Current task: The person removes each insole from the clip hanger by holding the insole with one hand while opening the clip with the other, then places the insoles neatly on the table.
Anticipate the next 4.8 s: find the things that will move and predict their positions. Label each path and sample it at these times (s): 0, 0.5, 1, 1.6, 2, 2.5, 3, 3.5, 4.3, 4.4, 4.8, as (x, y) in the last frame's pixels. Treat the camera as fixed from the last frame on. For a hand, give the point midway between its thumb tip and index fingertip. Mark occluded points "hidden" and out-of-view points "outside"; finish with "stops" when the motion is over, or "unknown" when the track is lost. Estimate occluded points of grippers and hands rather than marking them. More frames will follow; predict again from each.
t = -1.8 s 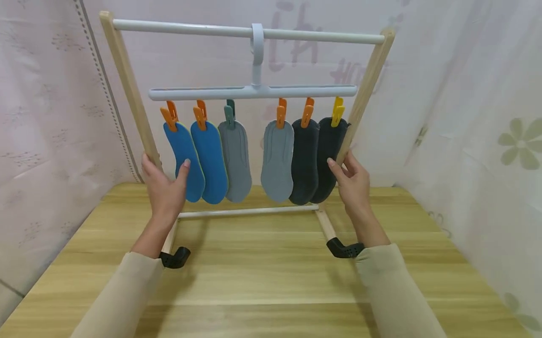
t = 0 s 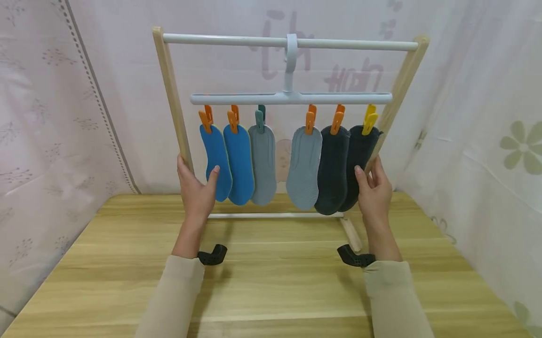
blue insole: (217, 159) (217, 159) (217, 159) (217, 159) (217, 159) (217, 159) (217, 159) (217, 159) (216, 170) (217, 172) (214, 177)
left hand: (208, 159) (207, 159) (206, 159) (193, 152) (197, 144) (199, 120) (208, 114) (213, 116) stops
right hand: (375, 161) (375, 161) (377, 162) (389, 157) (372, 154) (306, 167) (265, 162) (247, 177) (235, 183) (233, 183) (228, 188)

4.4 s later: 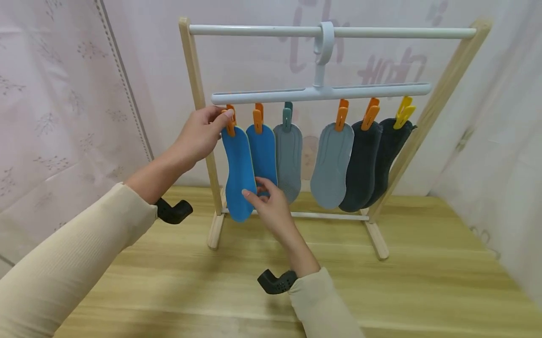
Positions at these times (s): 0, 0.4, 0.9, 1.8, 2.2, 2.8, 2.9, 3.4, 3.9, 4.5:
blue insole: (240, 173) (237, 178) (236, 181) (236, 184) (237, 184) (239, 183) (238, 183) (240, 186) (241, 191) (248, 200)
left hand: (241, 112) (241, 112) (239, 109) (242, 109) (243, 107) (241, 103) stops
right hand: (258, 184) (253, 190) (252, 199) (254, 199) (256, 198) (257, 198) (257, 198) (258, 200) (259, 204) (268, 214)

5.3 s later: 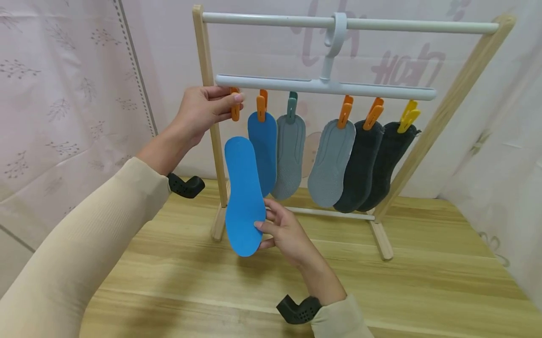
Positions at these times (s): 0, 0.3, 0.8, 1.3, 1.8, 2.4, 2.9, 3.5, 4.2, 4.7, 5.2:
blue insole: (245, 196) (245, 198) (243, 205) (235, 215) (234, 220) (231, 226) (233, 228) (233, 234) (231, 240) (230, 241) (229, 245)
right hand: (265, 211) (264, 212) (261, 215) (253, 224) (251, 230) (248, 227) (251, 227) (252, 232) (250, 238) stops

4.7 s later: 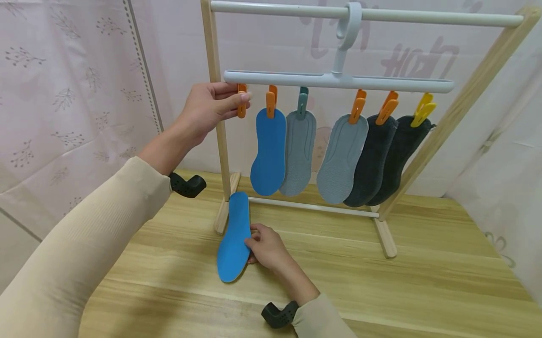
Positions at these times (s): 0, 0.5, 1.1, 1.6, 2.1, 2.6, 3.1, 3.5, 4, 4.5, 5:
blue insole: (270, 152) (270, 152) (270, 152) (270, 152) (270, 152) (270, 152) (270, 152) (267, 151) (266, 155) (264, 159) (263, 163)
right hand: (256, 232) (255, 233) (255, 233) (256, 226) (270, 194) (288, 161) (294, 162) (290, 163) (290, 164) (283, 169) (273, 172)

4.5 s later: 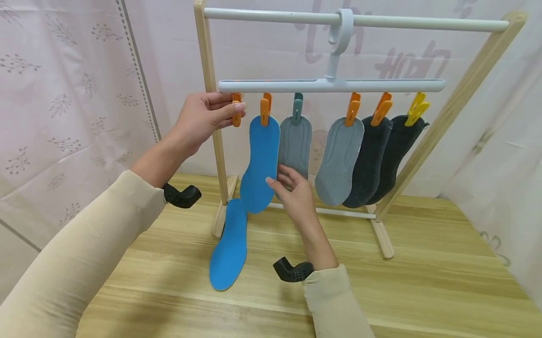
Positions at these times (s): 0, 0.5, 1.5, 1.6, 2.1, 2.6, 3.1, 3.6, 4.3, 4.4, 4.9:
blue insole: (262, 164) (261, 168) (261, 172) (264, 172) (265, 173) (264, 175) stops
left hand: (251, 102) (252, 102) (251, 103) (250, 103) (250, 104) (252, 104) (250, 103) (250, 104) (247, 122) (249, 132) (265, 160)

